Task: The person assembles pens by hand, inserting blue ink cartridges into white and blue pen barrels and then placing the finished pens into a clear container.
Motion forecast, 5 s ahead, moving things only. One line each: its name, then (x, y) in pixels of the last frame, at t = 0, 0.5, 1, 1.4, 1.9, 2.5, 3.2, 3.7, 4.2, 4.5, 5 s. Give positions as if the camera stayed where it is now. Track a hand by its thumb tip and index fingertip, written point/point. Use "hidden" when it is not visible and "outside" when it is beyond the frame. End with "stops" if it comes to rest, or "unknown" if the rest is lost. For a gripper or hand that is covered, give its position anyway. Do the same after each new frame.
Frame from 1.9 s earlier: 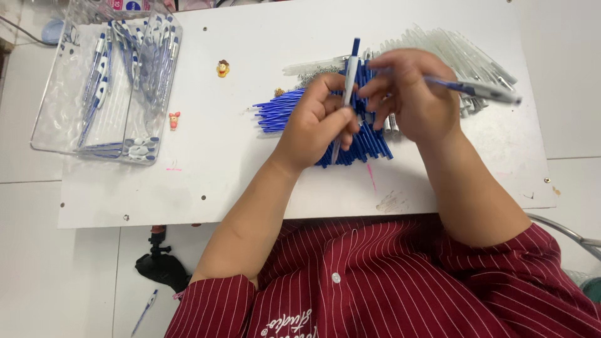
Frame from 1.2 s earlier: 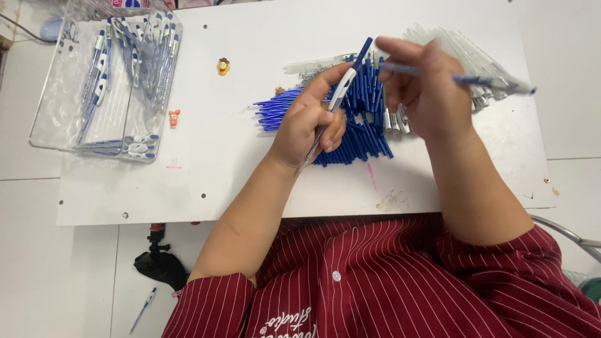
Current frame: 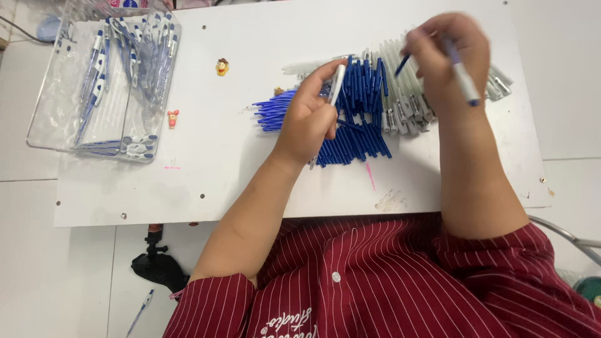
blue and white retractable pen: (458, 68) (377, 96) (364, 124) (415, 120) (527, 74) (466, 62) (477, 61) (361, 93) (350, 92) (468, 76) (473, 79)
clear pen barrel with white clip: (332, 103) (316, 93) (318, 95) (384, 73) (472, 29) (454, 29) hidden hidden hidden hidden hidden
dark blue pen plunger: (403, 63) (369, 68) hidden hidden hidden hidden hidden hidden hidden hidden hidden
thin blue ink cartridge: hidden hidden hidden (358, 82) (379, 87) (352, 81) (345, 82) (281, 102) hidden hidden hidden
left hand: (329, 113)/(347, 64) (315, 99)/(319, 52) (314, 82)/(299, 53) (332, 84)/(335, 83) (355, 105)/(364, 102) (339, 93)/(345, 89) (335, 92)/(342, 87) (280, 104)/(286, 98) (250, 94)/(247, 84) (104, 57)/(112, 59) (133, 93)/(129, 98)
right hand: (409, 37)/(415, 37) (369, 79)/(381, 68) (340, 105)/(338, 75) (381, 73)/(373, 69) (520, 4)/(490, 14) (448, 39)/(458, 39) (437, 35)/(437, 34) (340, 68)/(345, 71) (336, 69)/(344, 67) (417, 56)/(418, 51) (429, 52)/(429, 51)

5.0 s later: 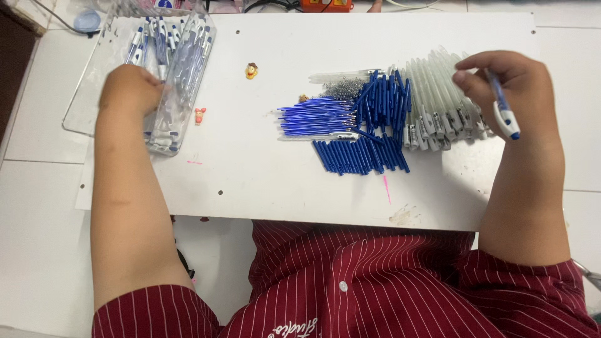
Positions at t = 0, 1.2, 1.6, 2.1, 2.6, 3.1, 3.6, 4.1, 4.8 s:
blue and white retractable pen: (500, 101) (441, 117) (440, 114) (462, 106) (466, 105) (468, 110) (470, 110) (436, 135) (503, 86)
clear pen barrel with white clip: hidden (365, 95) (368, 95) (377, 125) (369, 129) (372, 130) (363, 117) (363, 114) (369, 122)
dark blue pen plunger: hidden (383, 50) (385, 52) (391, 70) (398, 88) (400, 93) (393, 65) (384, 63) (443, 67)
left hand: (163, 88)/(159, 92) (360, 92)/(375, 70) (364, 97)/(376, 71) (377, 117)/(393, 85) (386, 119)/(403, 95) (389, 125)/(405, 94) (376, 105)/(386, 73) (380, 110)/(377, 70) (382, 120)/(397, 83)
right hand: (457, 72)/(457, 71) (383, 96)/(387, 92) (381, 95)/(384, 90) (410, 72)/(393, 77) (404, 80)/(399, 89) (406, 80)/(399, 87) (433, 82)/(400, 73) (385, 102)/(382, 76) (451, 45)/(450, 53)

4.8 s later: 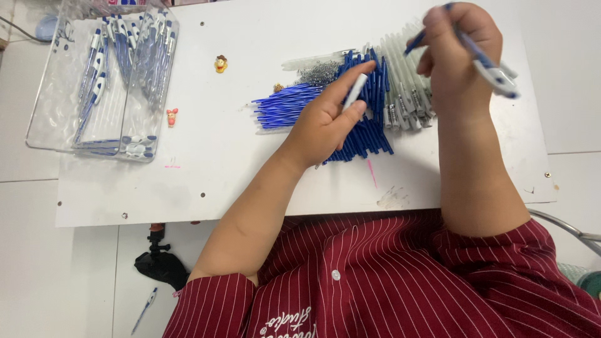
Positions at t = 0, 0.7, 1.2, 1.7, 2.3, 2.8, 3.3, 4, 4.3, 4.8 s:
blue and white retractable pen: (479, 56) (392, 90) (458, 75) (568, 59) (515, 42) (452, 59) (467, 53) (469, 57) (471, 58) (457, 62)
clear pen barrel with white clip: (346, 108) (318, 110) (403, 54) (466, 22) (470, 62) hidden hidden hidden hidden hidden
thin blue ink cartridge: hidden hidden (371, 86) (371, 92) (319, 87) (281, 74) (290, 112) (297, 143) (278, 132) hidden
left hand: (358, 104)/(370, 64) (311, 69)/(319, 55) (360, 97)/(369, 108) (364, 107)/(375, 110) (328, 84)/(326, 94) (280, 81)/(283, 92) (303, 108)/(309, 95) (289, 151)/(289, 143) (284, 141)/(281, 140) (131, 49)/(132, 58)
right hand: (423, 17)/(423, 26) (361, 72)/(367, 41) (415, 31)/(409, 45) outside outside/(481, 32) (431, 47)/(444, 48) (440, 36)/(448, 35) (441, 36)/(449, 31) (443, 36)/(450, 33) (433, 44)/(440, 39)

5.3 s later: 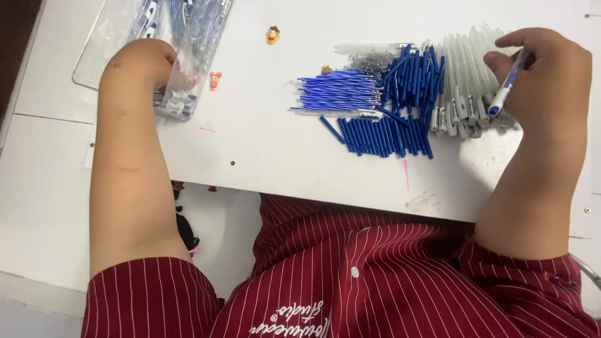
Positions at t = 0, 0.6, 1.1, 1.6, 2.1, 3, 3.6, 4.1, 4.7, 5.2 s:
blue and white retractable pen: (509, 81) (516, 83) (538, 93) (462, 109) (443, 116) (504, 90) (442, 131) (479, 114) (429, 119) (399, 130)
clear pen barrel with white clip: hidden hidden hidden (376, 82) (374, 90) (361, 121) (368, 112) (376, 124) (351, 102) (356, 105)
dark blue pen plunger: hidden hidden hidden (401, 32) (393, 40) (404, 81) (393, 71) (416, 75) (410, 83) hidden
left hand: (192, 85)/(173, 82) (151, 102)/(160, 99) (138, 9)/outside (373, 81)/(389, 54) (379, 94)/(387, 65) (374, 125)/(401, 77) (377, 123)/(390, 63) (379, 135)/(409, 77) (363, 94)/(371, 58) (346, 71)/(345, 61)
right hand: (489, 57)/(499, 48) (492, 57)/(495, 48) (542, 29)/(537, 6) (410, 84)/(408, 70) (392, 91)/(390, 81) (474, 51)/(423, 57) (395, 102)/(399, 60) (425, 71)/(413, 71) (409, 96)/(411, 79) (374, 116)/(383, 85)

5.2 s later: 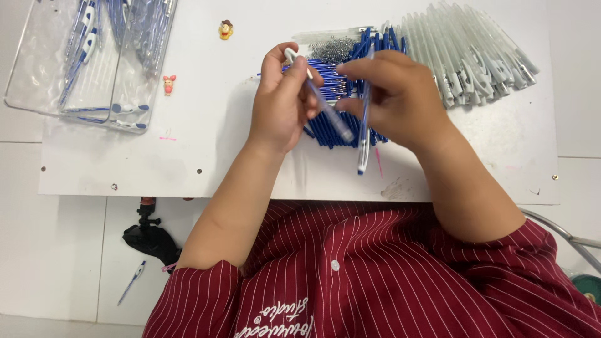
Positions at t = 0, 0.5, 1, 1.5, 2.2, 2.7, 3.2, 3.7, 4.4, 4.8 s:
blue and white retractable pen: (364, 117) (474, 91) (590, 53) (478, 52) (418, 76) (341, 61) (443, 40) (559, 15) (535, 49) (576, 54)
clear pen barrel with white clip: (318, 96) (420, 47) (509, 39) (472, 21) outside outside hidden hidden hidden hidden
thin blue ink cartridge: hidden (367, 87) (354, 65) (350, 68) (305, 79) (295, 84) hidden hidden hidden hidden
left hand: (303, 60)/(301, 49) (350, 100)/(365, 102) (334, 87)/(346, 80) (331, 86)/(342, 80) (290, 85)/(299, 78) (280, 78)/(282, 70) (270, 73)/(273, 74) (264, 74)/(271, 72) (251, 72)/(257, 68) (82, 71)/(94, 42)
right hand: (337, 105)/(342, 72) (434, 39)/(419, 38) outside/(526, 19) (455, 38)/(464, 37) (383, 40)/(387, 45) (328, 27)/(341, 22) unknown

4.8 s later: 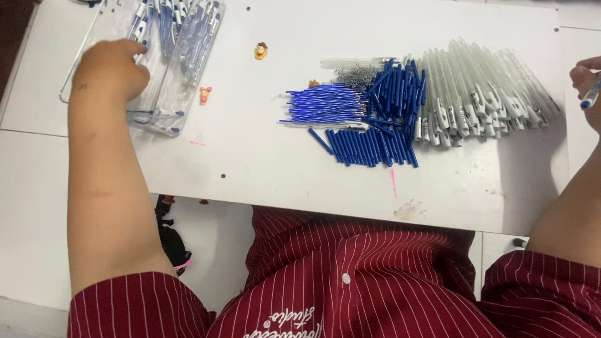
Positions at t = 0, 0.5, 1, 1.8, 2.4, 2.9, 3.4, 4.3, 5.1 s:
blue and white retractable pen: (592, 94) (594, 102) (556, 113) (442, 148) (486, 129) (454, 141) (420, 157) (504, 95) (392, 171)
clear pen barrel with white clip: hidden hidden hidden (371, 115) (364, 152) (352, 139) (355, 136) (332, 119) (355, 125)
dark blue pen plunger: hidden hidden hidden (388, 70) (402, 109) (383, 91) (385, 79) (442, 80) hidden
left hand: (133, 72)/(146, 48) (140, 73)/(123, 82) outside (370, 127)/(383, 103) (366, 161)/(394, 108) (353, 149)/(379, 92) (353, 151)/(370, 86) (332, 124)/(335, 74) (349, 114)/(331, 83)
right hand: (570, 57)/(569, 58) (585, 48)/(584, 66) outside (372, 122)/(379, 113) (413, 98)/(401, 100) (394, 119)/(389, 99) (375, 124)/(375, 109) (441, 59)/(447, 50) (367, 146)/(362, 131)

